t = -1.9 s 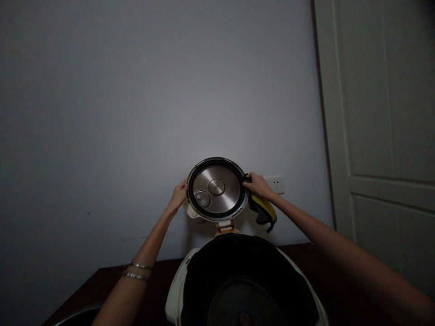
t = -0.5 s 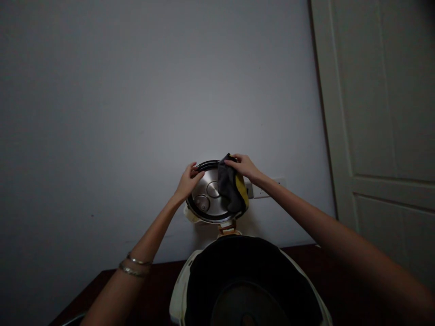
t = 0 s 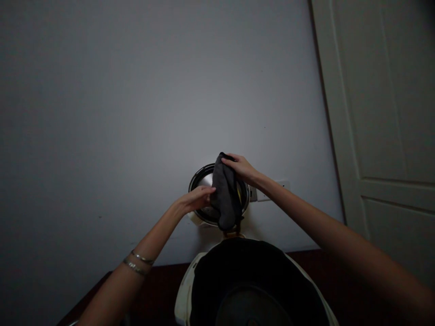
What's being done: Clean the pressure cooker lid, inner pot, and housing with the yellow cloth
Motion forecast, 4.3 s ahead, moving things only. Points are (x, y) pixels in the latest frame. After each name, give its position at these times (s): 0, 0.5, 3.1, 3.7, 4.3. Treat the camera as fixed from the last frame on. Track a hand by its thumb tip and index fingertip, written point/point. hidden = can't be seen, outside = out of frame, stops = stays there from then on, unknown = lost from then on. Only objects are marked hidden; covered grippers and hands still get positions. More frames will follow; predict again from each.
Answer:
yellow and gray cloth: (227, 192) (205, 192) (229, 194) (222, 174) (239, 197)
left hand: (217, 187)/(220, 190) (191, 185)/(192, 180) (236, 207)/(248, 206) (226, 176)/(226, 169) (240, 202)/(244, 202)
right hand: (220, 160)/(218, 160) (224, 185)/(217, 173) unknown

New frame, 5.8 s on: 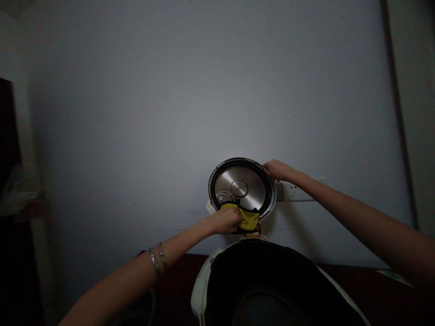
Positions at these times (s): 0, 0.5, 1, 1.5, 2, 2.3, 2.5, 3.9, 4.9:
yellow and gray cloth: hidden (242, 203) (241, 167) (225, 172) (217, 189) (222, 206) (223, 205) (218, 183) (219, 178)

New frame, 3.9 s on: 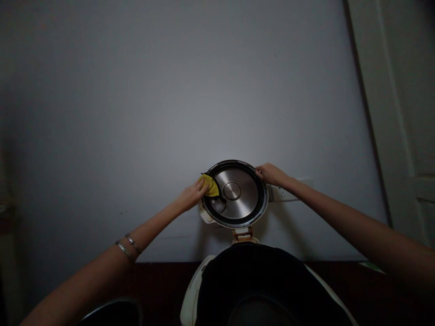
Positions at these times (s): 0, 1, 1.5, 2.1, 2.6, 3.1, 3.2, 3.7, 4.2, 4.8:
yellow and gray cloth: (209, 187) (210, 181) (212, 202) (255, 210) (255, 211) (217, 213) (216, 212) (212, 212) stops
left hand: (200, 191)/(210, 185) (212, 191)/(218, 186) (215, 214)/(222, 208) (260, 223)/(270, 213) (259, 222)/(263, 211) (216, 226)/(222, 226) (210, 221)/(215, 223) (208, 216)/(213, 220) (206, 215)/(216, 216) (201, 211)/(216, 213)

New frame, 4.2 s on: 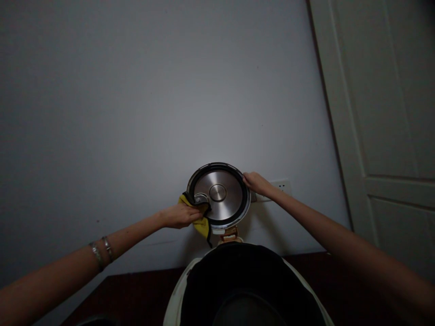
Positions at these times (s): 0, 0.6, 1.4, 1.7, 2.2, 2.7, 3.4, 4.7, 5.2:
yellow and gray cloth: (197, 216) (197, 216) (198, 217) (197, 217) (192, 217) (163, 218) (184, 227) stops
left hand: (193, 219)/(202, 220) (188, 215)/(202, 216) (190, 217)/(202, 216) (191, 219)/(202, 217) (186, 217)/(194, 208) (172, 200)/(167, 204) (191, 197)/(195, 194) stops

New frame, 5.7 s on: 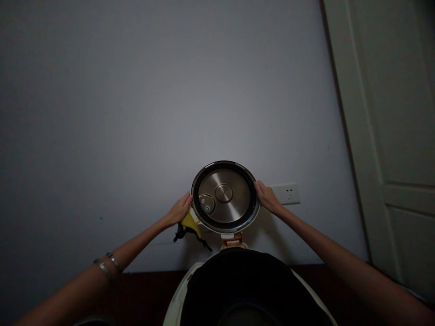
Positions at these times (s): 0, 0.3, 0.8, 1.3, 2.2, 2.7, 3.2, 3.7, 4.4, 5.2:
yellow and gray cloth: (188, 226) (189, 227) (190, 234) (191, 227) (186, 225) (184, 223) (185, 223) (185, 221) (187, 217) (176, 215)
left hand: (193, 195)/(199, 193) (194, 195)/(199, 194) (193, 201)/(197, 197) (197, 196)/(202, 194) (193, 194)/(197, 191) (192, 193)/(194, 201) (193, 198)/(196, 199) (195, 197)/(198, 194) (198, 192)/(201, 188) (185, 189)/(186, 191)
right hand: (255, 183)/(253, 190) (256, 181)/(252, 187) (253, 178)/(249, 184) (258, 181)/(254, 188) (253, 179)/(251, 185) (252, 182)/(252, 185) (247, 185)/(248, 187) (251, 186)/(252, 189) (256, 188)/(256, 190) (261, 178)/(262, 178)

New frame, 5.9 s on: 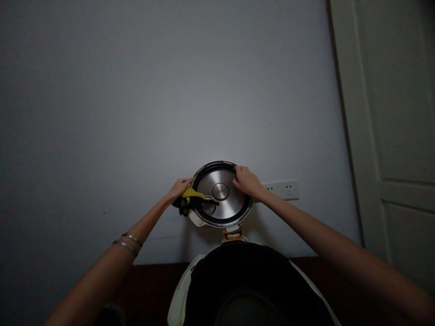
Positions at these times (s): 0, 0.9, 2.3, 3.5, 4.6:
yellow and gray cloth: (192, 200) (193, 180) (198, 211) hidden (206, 204)
left hand: (194, 179)/(191, 188) (185, 161)/(189, 165) (184, 181)/(191, 184) (193, 185)/(196, 185) (192, 186)/(193, 183)
right hand: (234, 179)/(234, 172) (219, 172)/(222, 166) (205, 217)/(201, 212) unknown

